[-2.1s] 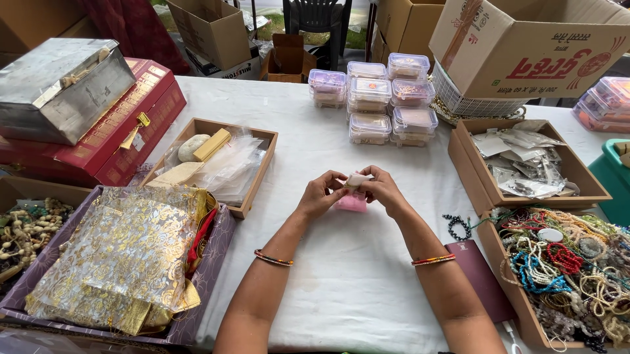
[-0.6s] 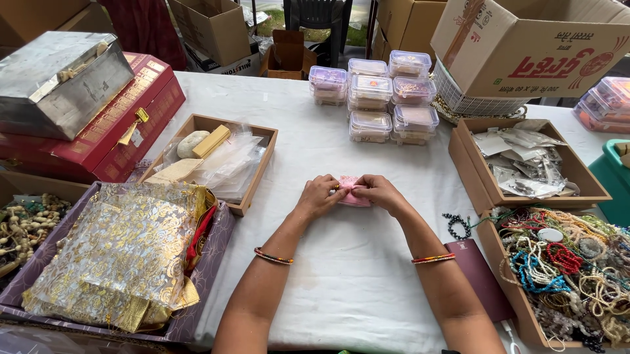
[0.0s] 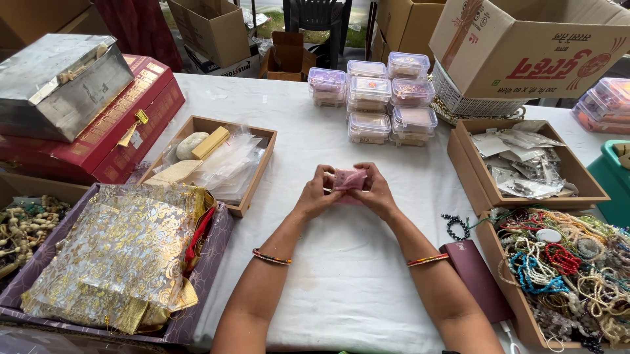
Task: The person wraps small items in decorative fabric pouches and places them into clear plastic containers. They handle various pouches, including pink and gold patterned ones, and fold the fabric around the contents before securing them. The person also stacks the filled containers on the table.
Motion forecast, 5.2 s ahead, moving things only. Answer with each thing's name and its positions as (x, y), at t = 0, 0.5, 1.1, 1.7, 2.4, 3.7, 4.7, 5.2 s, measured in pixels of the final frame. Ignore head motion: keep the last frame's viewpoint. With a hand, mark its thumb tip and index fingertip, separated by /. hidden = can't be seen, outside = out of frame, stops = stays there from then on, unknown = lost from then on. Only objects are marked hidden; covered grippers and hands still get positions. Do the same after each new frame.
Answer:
small pink fabric pouch with jewelry card: (348, 184) (343, 183) (340, 177) (335, 179) (333, 184) (333, 182) (338, 185) (342, 179)
left hand: (342, 193)/(333, 172) (340, 183)/(332, 167) (338, 179)/(326, 159) (336, 176)/(331, 161) (344, 194)/(339, 173) (341, 184)/(337, 176) (334, 175)/(336, 169) (335, 173)/(336, 170)
right hand: (346, 192)/(353, 169) (347, 184)/(344, 177) (340, 187)/(342, 177) (347, 178)/(344, 170) (341, 191)/(344, 181) (340, 189)/(347, 163) (345, 186)/(347, 169) (348, 180)/(350, 168)

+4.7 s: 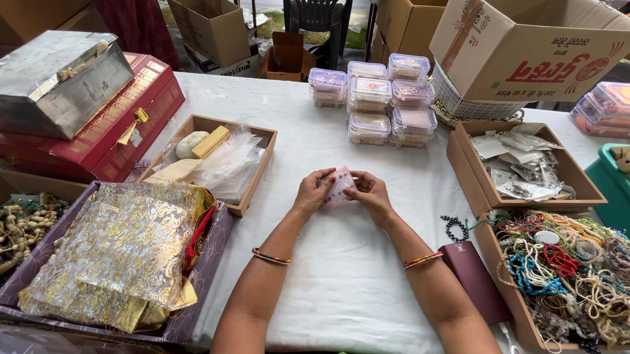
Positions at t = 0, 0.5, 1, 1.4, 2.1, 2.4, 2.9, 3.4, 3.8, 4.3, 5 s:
right hand: (346, 188)/(348, 171) (349, 183)/(350, 171) (346, 185)/(345, 178) (344, 185)/(344, 177) (348, 179)/(345, 175) (348, 180)/(345, 176) (347, 183)/(342, 180) (345, 187)/(340, 183) (350, 182)/(345, 181) (347, 184)/(346, 182) (344, 187)/(341, 178)

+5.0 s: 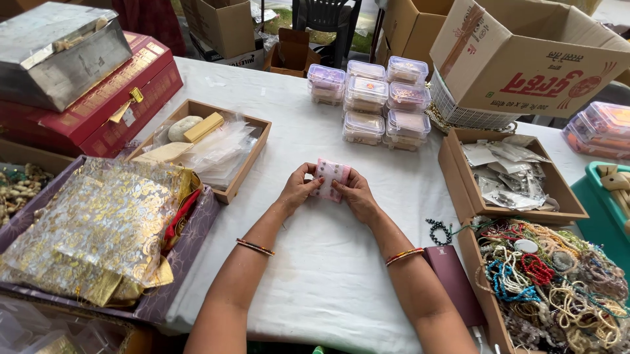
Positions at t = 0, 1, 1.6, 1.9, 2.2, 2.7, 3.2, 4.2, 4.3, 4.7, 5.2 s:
small pink fabric pouch with jewelry card: (331, 180) (331, 182) (332, 182) (332, 183) (335, 178) (365, 164) (363, 163) (354, 169) (355, 169) (353, 169) (361, 162)
clear plastic container with orange sticker: hidden hidden hidden hidden (262, 262) (336, 175) (310, 163) (312, 172) (314, 171) (314, 166) (329, 183)
right hand: (334, 180)/(332, 171) (336, 182)/(337, 177) (335, 183)/(337, 179) (335, 184)/(337, 179) (339, 180)/(342, 177) (364, 167)/(370, 166) (364, 168)/(370, 168) (358, 171)/(364, 171) (356, 172)/(361, 170) (360, 170)/(359, 164) (364, 170)/(369, 168)

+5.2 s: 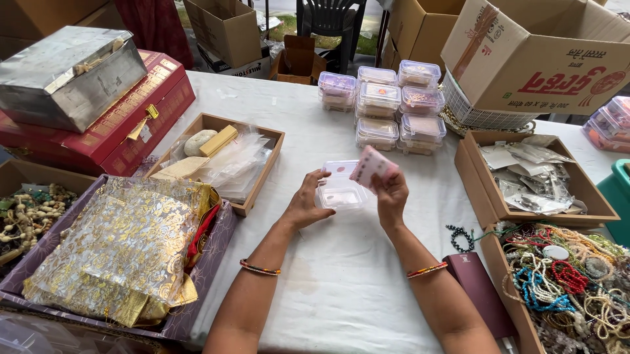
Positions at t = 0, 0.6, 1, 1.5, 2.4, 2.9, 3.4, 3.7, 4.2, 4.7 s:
small pink fabric pouch with jewelry card: (372, 169) (342, 204) (338, 205) (338, 206) (336, 204) (336, 193) stops
left hand: (335, 214)/(326, 178) (327, 222)/(333, 181) (327, 222)/(337, 191) (328, 223)/(335, 192) (342, 218)/(334, 198) (332, 205)/(317, 185) (329, 218)/(321, 186) (330, 200)/(320, 179) (330, 199)/(321, 182) (333, 207)/(323, 176)
right hand: (375, 177)/(381, 175) (349, 196)/(343, 190) (348, 196)/(344, 193) (347, 202)/(348, 192) (344, 205)/(346, 202) (345, 199)/(354, 186) (340, 222)/(346, 173) (344, 205)/(353, 170) stops

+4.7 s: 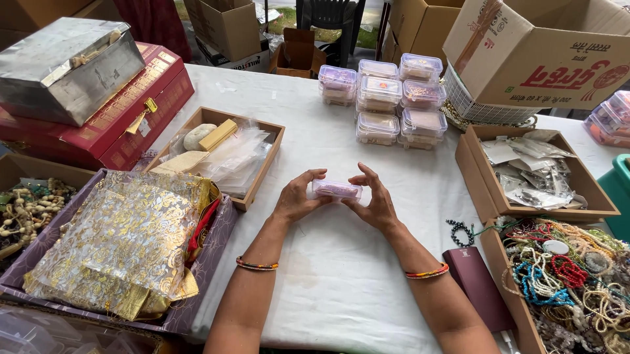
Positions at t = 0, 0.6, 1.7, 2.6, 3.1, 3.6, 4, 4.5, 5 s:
clear plastic container with orange sticker: (337, 190) (347, 179) (383, 118) stops
white earring card in clear sleeve: hidden hidden hidden (537, 190) (396, 166) (348, 174) (341, 185) (345, 191) (346, 190)
left hand: (334, 202)/(324, 171) (337, 199)/(329, 170) (331, 195)/(325, 181) (328, 193)/(321, 180) (333, 193)/(326, 181) (336, 195)/(331, 171) (330, 185)/(333, 168) (338, 193)/(331, 179) (338, 199)/(340, 183)
right hand: (342, 202)/(359, 163) (352, 187)/(353, 171) (397, 129)/(391, 112) (520, 202)/(536, 186) (407, 176)/(408, 167) (355, 182)/(364, 175) (347, 191)/(354, 170) (346, 198)/(356, 175) (348, 199)/(355, 174)

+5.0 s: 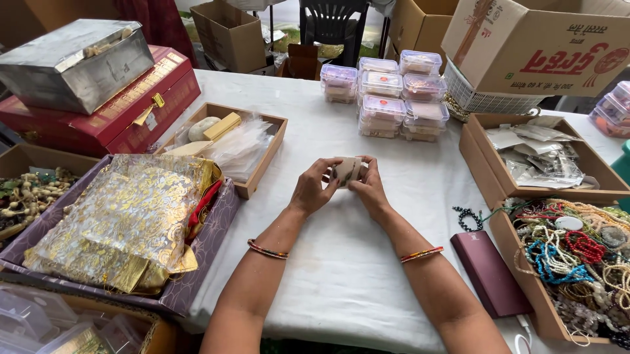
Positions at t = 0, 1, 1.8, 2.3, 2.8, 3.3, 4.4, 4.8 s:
left hand: (339, 178)/(341, 161) (338, 175)/(327, 139) (334, 175)/(326, 145) (336, 180)/(338, 161) (334, 179)/(343, 162) (335, 178)/(342, 156) (333, 165)/(323, 145) (336, 166)/(330, 146)
right hand: (350, 182)/(357, 156) (342, 179)/(347, 166) (346, 175)/(352, 164) (351, 180)/(353, 162) (347, 181)/(352, 162) (347, 171)/(350, 163) (351, 165)/(344, 166) (346, 169)/(353, 159)

